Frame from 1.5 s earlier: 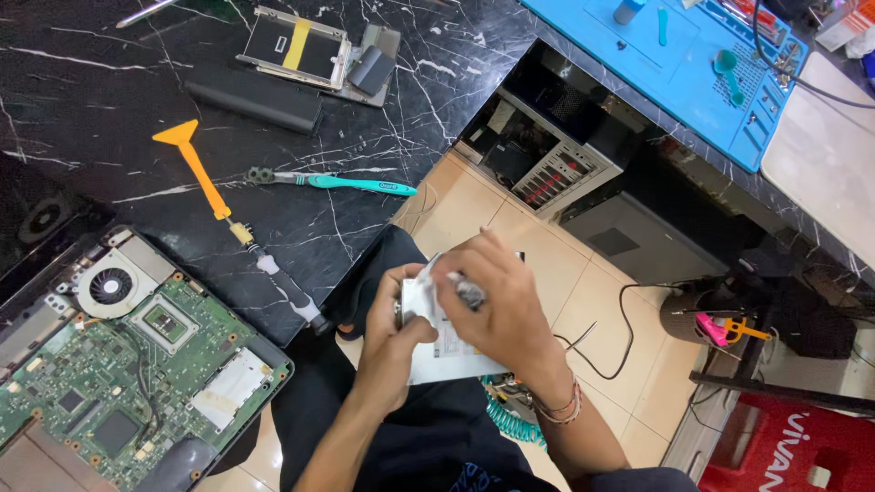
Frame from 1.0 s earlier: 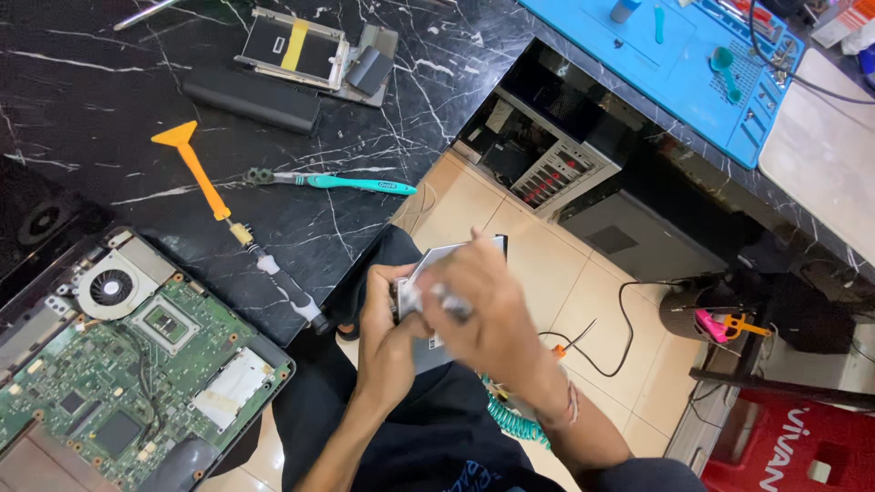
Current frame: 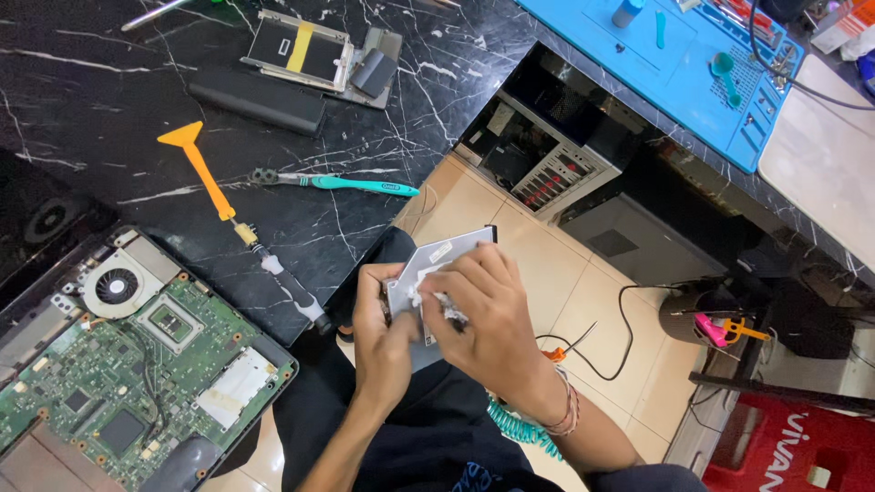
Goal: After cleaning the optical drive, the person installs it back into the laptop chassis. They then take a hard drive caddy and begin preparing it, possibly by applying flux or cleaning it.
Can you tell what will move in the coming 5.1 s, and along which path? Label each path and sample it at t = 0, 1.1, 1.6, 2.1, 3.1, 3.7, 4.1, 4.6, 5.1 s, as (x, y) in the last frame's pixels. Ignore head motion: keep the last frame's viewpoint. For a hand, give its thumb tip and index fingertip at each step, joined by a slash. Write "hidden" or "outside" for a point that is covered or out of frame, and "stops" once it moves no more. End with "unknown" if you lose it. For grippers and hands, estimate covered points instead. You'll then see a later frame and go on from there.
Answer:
silver optical drive with yellow label: (442, 294) (444, 306) (434, 302) (448, 307) (482, 292) (476, 300) (481, 302) (475, 290) (473, 296)
crumpled white tissue: (435, 303) (434, 292) (474, 270) (463, 275) (534, 266) (538, 265) (573, 271) (541, 283) (539, 275)
left hand: (408, 323)/(407, 278) (422, 339)/(433, 287) (411, 333)/(416, 275) (432, 318)/(442, 287) (453, 323)/(459, 266) (440, 328)/(443, 269) stops
right hand: (423, 287)/(425, 293) (415, 281)/(422, 282) (458, 253)/(457, 256) (446, 262)/(446, 264) (519, 254)/(518, 254) (532, 246)/(533, 244) (565, 252)/(567, 248) (528, 270)/(529, 277) (514, 254)/(519, 255)

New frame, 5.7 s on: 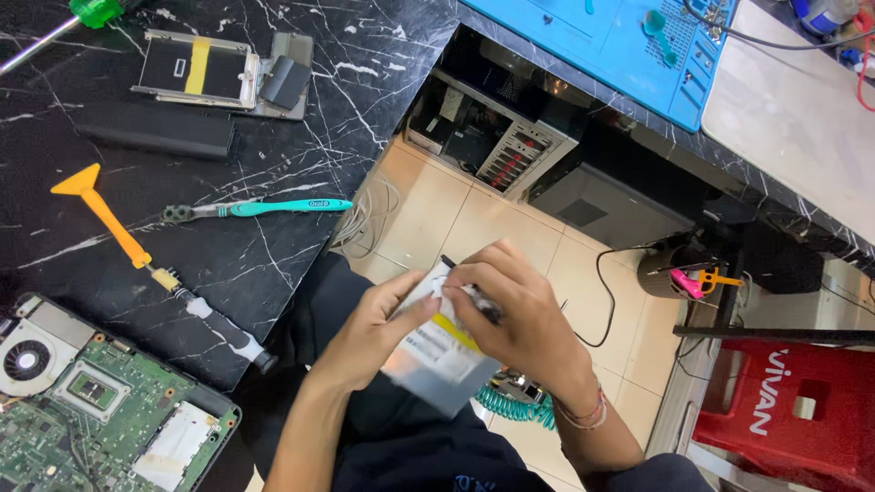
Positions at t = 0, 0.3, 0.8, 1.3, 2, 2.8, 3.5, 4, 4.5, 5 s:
silver optical drive with yellow label: (440, 339) (437, 298) (451, 309) (450, 310) (442, 316) (443, 322) (410, 311) (410, 296) (418, 292) (419, 276)
crumpled white tissue: (473, 295) (489, 296) (478, 289) (451, 296) (473, 279) (458, 284) (482, 285) (511, 278) (498, 271) (429, 358)
left hand: (439, 300)/(454, 280) (402, 267)/(407, 246) (419, 291)/(429, 282) (416, 288)/(427, 290) (416, 298)/(424, 297) (446, 334)/(445, 300) (414, 325)/(405, 286) (408, 312)/(391, 266) (408, 287)/(403, 260) (407, 279)/(395, 250)
right hand: (450, 289)/(445, 289) (476, 284)/(471, 284) (463, 279)/(465, 280) (436, 283)/(438, 285) (459, 272)/(461, 271) (433, 276)/(436, 278) (464, 277)/(468, 277) (500, 261)/(503, 262) (483, 251)/(483, 260) (427, 350)/(424, 347)

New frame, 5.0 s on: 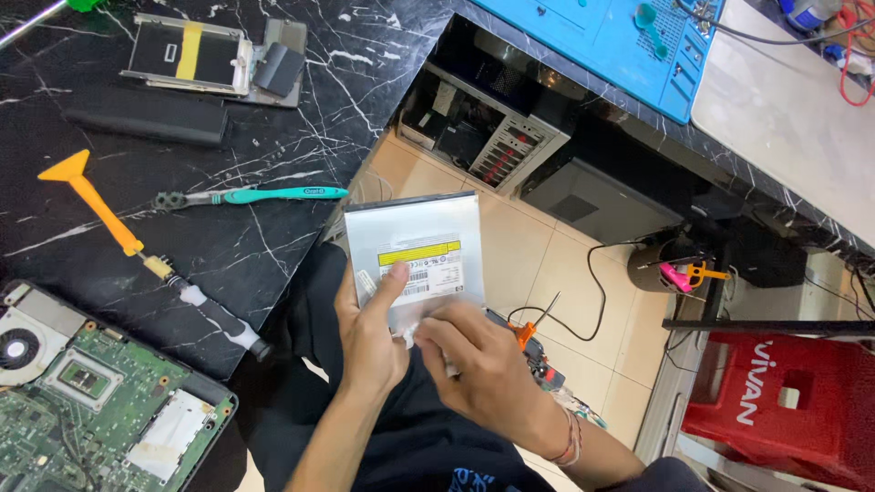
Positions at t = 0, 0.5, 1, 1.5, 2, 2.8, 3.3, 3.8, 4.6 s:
silver optical drive with yellow label: (416, 265) (382, 251) (413, 254) (414, 253) (435, 261) (481, 280) (463, 281) (447, 293) (423, 310)
crumpled white tissue: (427, 344) (452, 317) (438, 320) (448, 312) (418, 321) (434, 269) (450, 279) (505, 262) (541, 272)
left hand: (404, 267)/(391, 240) (365, 263)/(357, 237) (354, 250)/(400, 241) (355, 252)/(400, 230) (342, 262)/(391, 219) (408, 276)/(454, 270) (397, 283)/(436, 257) (419, 295)/(427, 269) (370, 291)/(386, 268)
right hand: (425, 336)/(422, 333) (442, 310)/(440, 312) (430, 307)/(417, 310) (436, 300)/(424, 302) (401, 312)/(397, 315) (417, 256)/(414, 261) (430, 254)/(427, 259) (502, 238)/(501, 245) (536, 237)/(536, 243)

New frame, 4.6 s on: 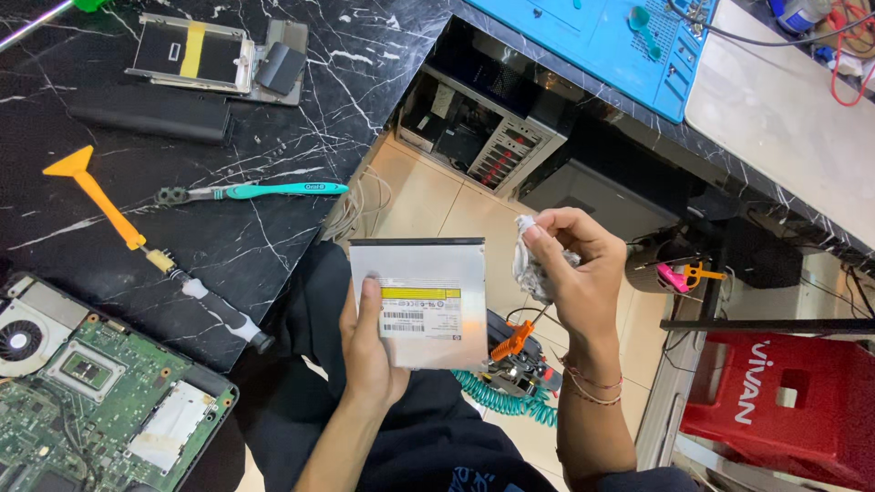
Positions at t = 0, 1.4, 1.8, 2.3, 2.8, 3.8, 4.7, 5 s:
silver optical drive with yellow label: (420, 302) (390, 249) (418, 271) (427, 253) (449, 284) (442, 269) (430, 286) (422, 263)
crumpled white tissue: (536, 262) (487, 289) (468, 236) (472, 315) (451, 299) (403, 263) (420, 239) (370, 294)
left hand: (368, 283)/(383, 261) (386, 262)/(367, 240) (411, 295)/(402, 255) (456, 328)/(465, 264) (409, 276)/(406, 246) (370, 270)/(417, 267) (367, 284)/(415, 248) (326, 276)/(393, 236)
right hand: (530, 227)/(531, 234) (469, 268)/(476, 259) (461, 212)/(458, 212) (472, 263)/(462, 244) (506, 246)/(487, 240) (442, 279)/(405, 267) (410, 230)/(405, 224) (387, 316)/(371, 308)

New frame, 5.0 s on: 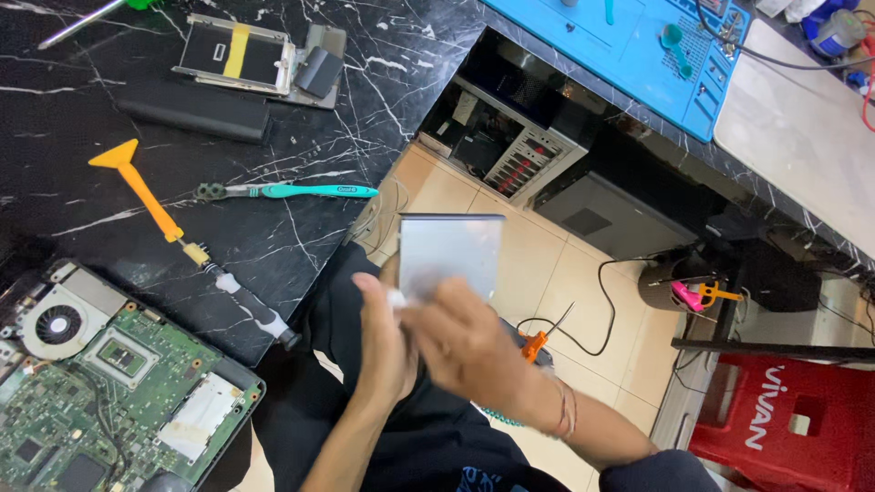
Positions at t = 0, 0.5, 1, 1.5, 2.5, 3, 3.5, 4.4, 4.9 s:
silver optical drive with yellow label: (448, 271) (454, 284) (468, 297) (446, 288) (436, 298) (363, 286) (310, 226) (306, 189) (332, 221)
crumpled white tissue: (401, 299) (489, 282) (404, 250) (517, 255) (498, 262) (470, 233) (395, 151) (351, 102) (351, 102)
left hand: (356, 279)/(420, 242) (406, 277)/(436, 281) (398, 288)/(436, 258) (394, 281)/(422, 276) (386, 286)/(412, 282) (338, 314)/(324, 273) (289, 250)/(267, 219) (287, 216)/(251, 191) (302, 264)/(271, 212)
right hand: (416, 323)/(400, 314) (476, 266)/(466, 265) (416, 261)/(415, 248) (512, 248)/(508, 242) (494, 258)/(495, 251) (480, 265)/(466, 225) (393, 156)/(406, 157) (382, 139)/(391, 109) (401, 199)/(382, 210)

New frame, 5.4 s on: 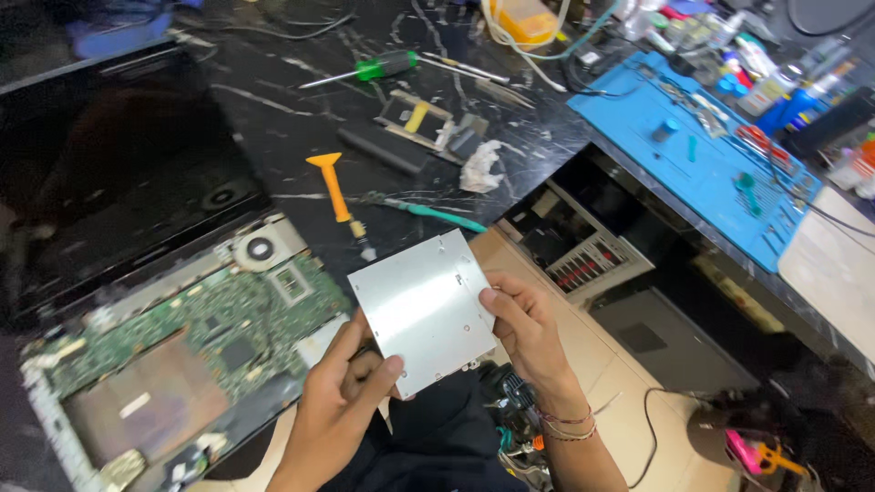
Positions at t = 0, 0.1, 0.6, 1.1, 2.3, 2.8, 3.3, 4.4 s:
silver optical drive with yellow label: (424, 310) (398, 321) (298, 356) (253, 381) (200, 368) (62, 468) outside outside
left hand: (394, 356)/(372, 287) (362, 374)/(329, 305) (248, 426)/(221, 366) (175, 411)/(188, 431) (151, 416)/(81, 381) outside outside outside
right hand: (485, 290)/(463, 284) (459, 302)/(441, 300) (367, 334)/(356, 339) (313, 349)/(292, 325) (281, 334)/(290, 319) (161, 429)/(128, 374) (117, 459)/(92, 450) (107, 484)/(86, 476)

